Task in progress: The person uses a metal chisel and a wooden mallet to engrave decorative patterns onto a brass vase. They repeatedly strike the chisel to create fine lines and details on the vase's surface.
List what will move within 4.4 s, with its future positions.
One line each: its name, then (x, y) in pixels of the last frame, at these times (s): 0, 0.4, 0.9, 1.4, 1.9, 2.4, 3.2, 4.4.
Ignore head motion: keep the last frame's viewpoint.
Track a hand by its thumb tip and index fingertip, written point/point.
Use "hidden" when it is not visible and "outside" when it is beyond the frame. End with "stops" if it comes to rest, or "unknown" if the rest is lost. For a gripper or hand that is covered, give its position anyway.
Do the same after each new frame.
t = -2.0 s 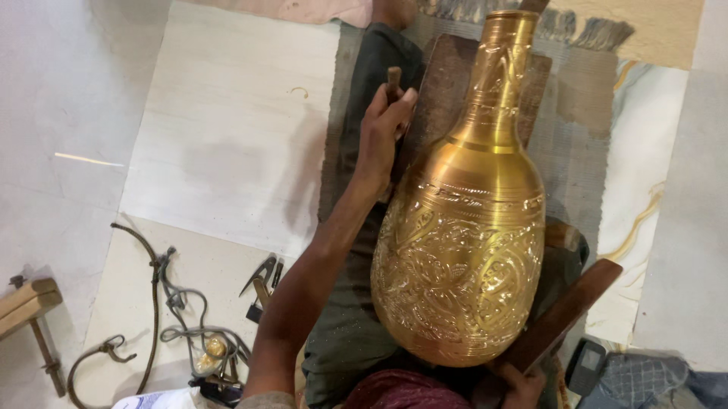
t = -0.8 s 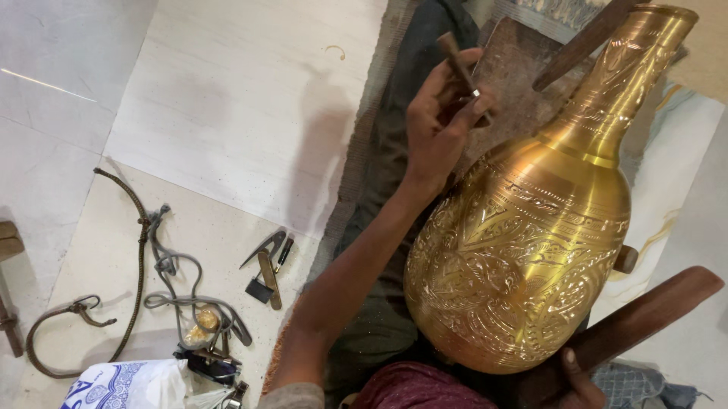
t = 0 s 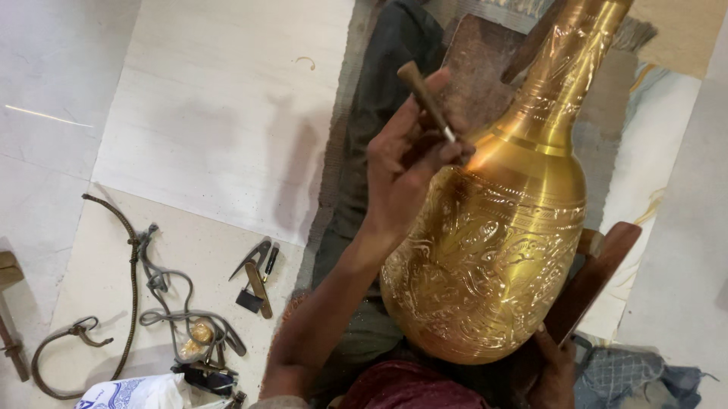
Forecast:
metal chisel: (429, 105) (554, 253) (563, 322) (566, 336) (566, 326) (563, 324) (559, 319) (557, 312)
wooden mallet stick: (580, 295) (639, 313) (622, 351) outside (675, 390) (665, 404) outside outside
left hand: (450, 138)/(439, 86) (492, 268)/(556, 244) (512, 284)/(577, 309) (531, 295)/(573, 329) (500, 276)/(549, 304) (519, 284)/(572, 318) (502, 279)/(563, 306) (502, 272)/(571, 293)
right hand: (536, 320)/(528, 304) (554, 341)/(563, 336) (526, 383)/(546, 374) outside (622, 408)/outside outside (646, 401)/outside (668, 390)/outside

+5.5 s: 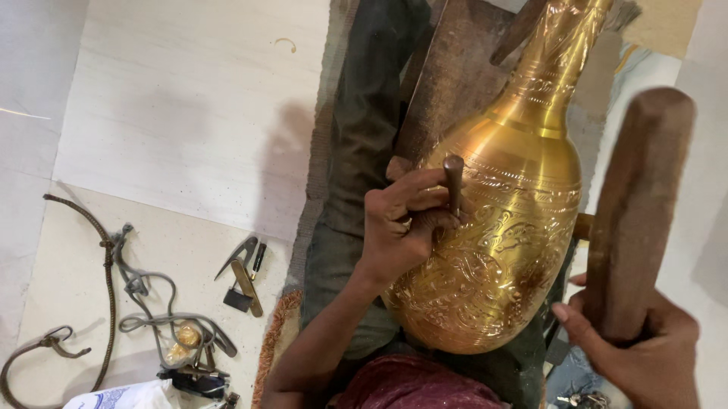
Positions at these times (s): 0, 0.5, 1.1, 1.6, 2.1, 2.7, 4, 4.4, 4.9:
metal chisel: (454, 189) (441, 195) (444, 211) (447, 214) (446, 210) (450, 207) (448, 214) (448, 218) (429, 182)
wooden mallet stick: (637, 216) (496, 122) (464, 170) (469, 171) (466, 164) (464, 60) (446, 160) (444, 162) (672, 120)
left hand: (439, 208)/(456, 173) (429, 213)/(447, 179) (433, 218)/(450, 196) (436, 218)/(445, 194) (438, 218)/(452, 203) (437, 224)/(446, 188) (433, 221)/(442, 199) (435, 227)/(439, 200) (440, 214)/(434, 174)
right hand: (565, 313)/(584, 290) (622, 183)/(601, 140) (584, 208)/(579, 168) (598, 204)/(592, 168) (595, 222)/(582, 180) (583, 212)/(566, 162) (588, 221)/(582, 182) (582, 232)/(571, 193) (577, 225)/(576, 192)

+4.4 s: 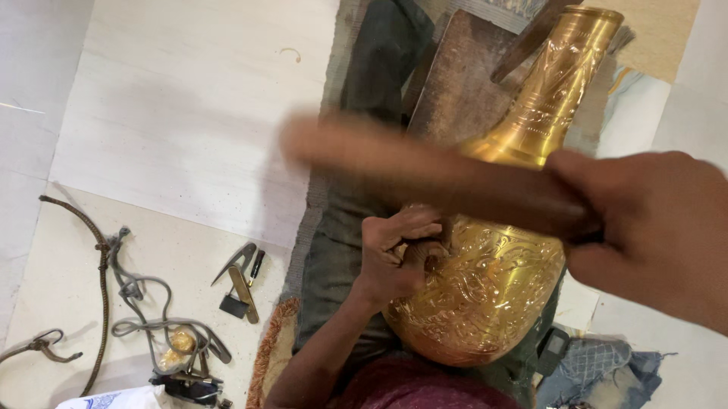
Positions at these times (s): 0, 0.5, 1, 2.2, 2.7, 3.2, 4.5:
metal chisel: (446, 231) (429, 195) (459, 196) (468, 204) (466, 209) (460, 208) (458, 217)
wooden mallet stick: (444, 176) (663, 145) (538, 163) (552, 121) (516, 137) (516, 113) (462, 147)
left hand: (433, 238)/(437, 212) (438, 226)/(434, 188) (441, 215)/(462, 181) (443, 217)/(466, 198) (438, 220)/(463, 200) (432, 220)/(459, 194) (429, 229)/(459, 205)
right hand: (576, 250)/(566, 212) (570, 242)/(570, 209) (581, 274)/(582, 220) (617, 253)/(626, 216) (582, 230)/(588, 186) (600, 236)/(597, 189) (590, 258)/(581, 212)

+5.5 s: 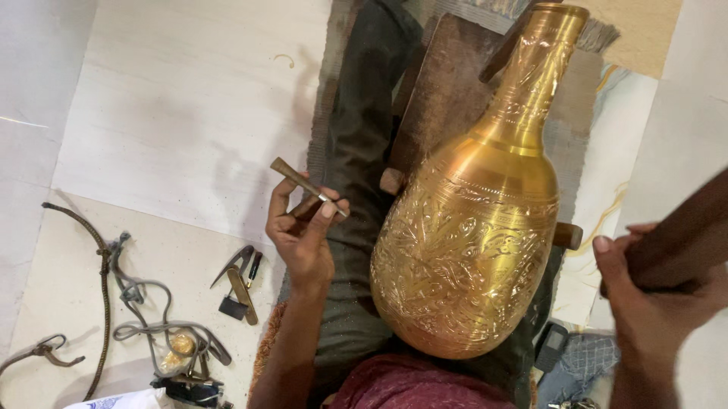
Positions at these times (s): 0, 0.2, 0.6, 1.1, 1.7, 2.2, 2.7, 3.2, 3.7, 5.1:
metal chisel: (307, 186) (316, 184) (451, 206) (477, 218) (484, 225) (468, 227) (482, 220) (476, 220) (478, 216) (463, 221)
wooden mallet stick: (682, 239) (623, 260) (508, 294) (529, 272) (561, 194) (485, 188) (517, 166) (501, 178) (516, 146) (485, 182)
left hand: (331, 200)/(312, 176) (340, 211)/(323, 182) (459, 241)/(458, 193) (443, 237)/(479, 204) (427, 242)/(478, 205) (427, 251)/(465, 204) (431, 249)/(479, 206) (436, 247)/(471, 209) (433, 241)/(477, 204) (430, 239)/(458, 191)
right hand: (589, 250)/(619, 239) (540, 298)/(551, 293) (465, 342)/(479, 322) (478, 319)/(491, 311) (574, 290)/(590, 275) (574, 280)/(579, 251) (570, 272)/(581, 249) (591, 278)/(590, 245) (591, 261)/(598, 229) (594, 258)/(600, 224)

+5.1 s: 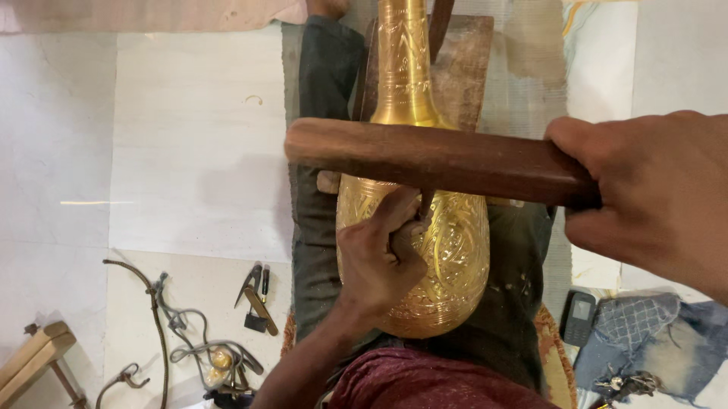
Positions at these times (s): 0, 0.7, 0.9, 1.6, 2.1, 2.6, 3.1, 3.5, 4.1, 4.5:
metal chisel: (425, 204) (426, 202) (424, 198) (420, 199) (416, 201) (406, 205) (402, 205) (404, 211) (403, 214) (400, 208)
wooden mallet stick: (441, 162) (441, 150) (420, 129) (405, 74) (377, 80) (342, 88) (335, 94) (376, 166) (367, 167) (326, 135)
left hand: (403, 229)/(410, 177) (399, 231)/(413, 180) (405, 236)/(411, 184) (404, 236)/(405, 184) (398, 229)/(402, 184) (399, 223)/(395, 192) (395, 225)/(389, 187) (396, 231)/(397, 190) (398, 237)/(389, 194) (402, 246)/(390, 191)
right hand: (569, 213)/(567, 177) (562, 217)/(551, 177) (561, 220)/(549, 173) (544, 197)/(553, 168) (524, 198)/(523, 164) (525, 209)/(523, 169) (529, 207)/(530, 170) (546, 194)/(538, 174) (537, 206)/(535, 174) (507, 201)/(508, 165)

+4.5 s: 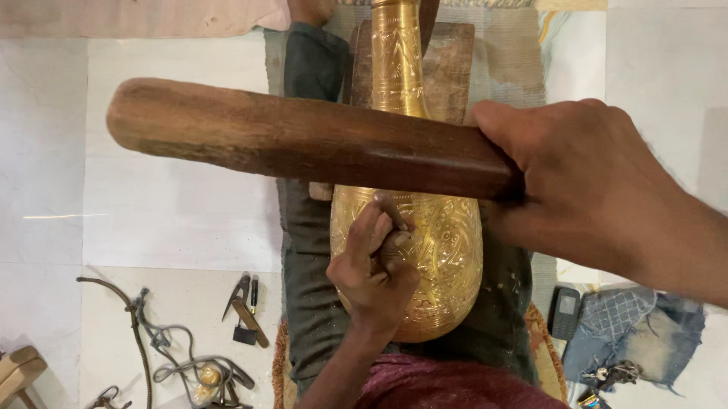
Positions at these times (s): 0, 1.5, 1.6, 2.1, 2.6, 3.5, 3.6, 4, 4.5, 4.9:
metal chisel: (391, 212) (398, 214) (403, 228) (390, 222) (401, 231) (395, 217) (403, 233) (397, 219) (397, 221) (403, 230)
wooden mallet stick: (316, 141) (342, 139) (394, 193) (348, 165) (387, 195) (313, 137) (379, 202) (317, 159) (305, 139) (389, 194)
right hand: (498, 203)/(498, 167) (524, 211)/(520, 173) (534, 212)/(529, 181) (522, 199)/(513, 152) (535, 209)/(531, 176) (489, 195)/(490, 154) (526, 203)/(522, 175) (511, 213)/(503, 179) (499, 202)/(497, 169) (537, 205)/(524, 175)

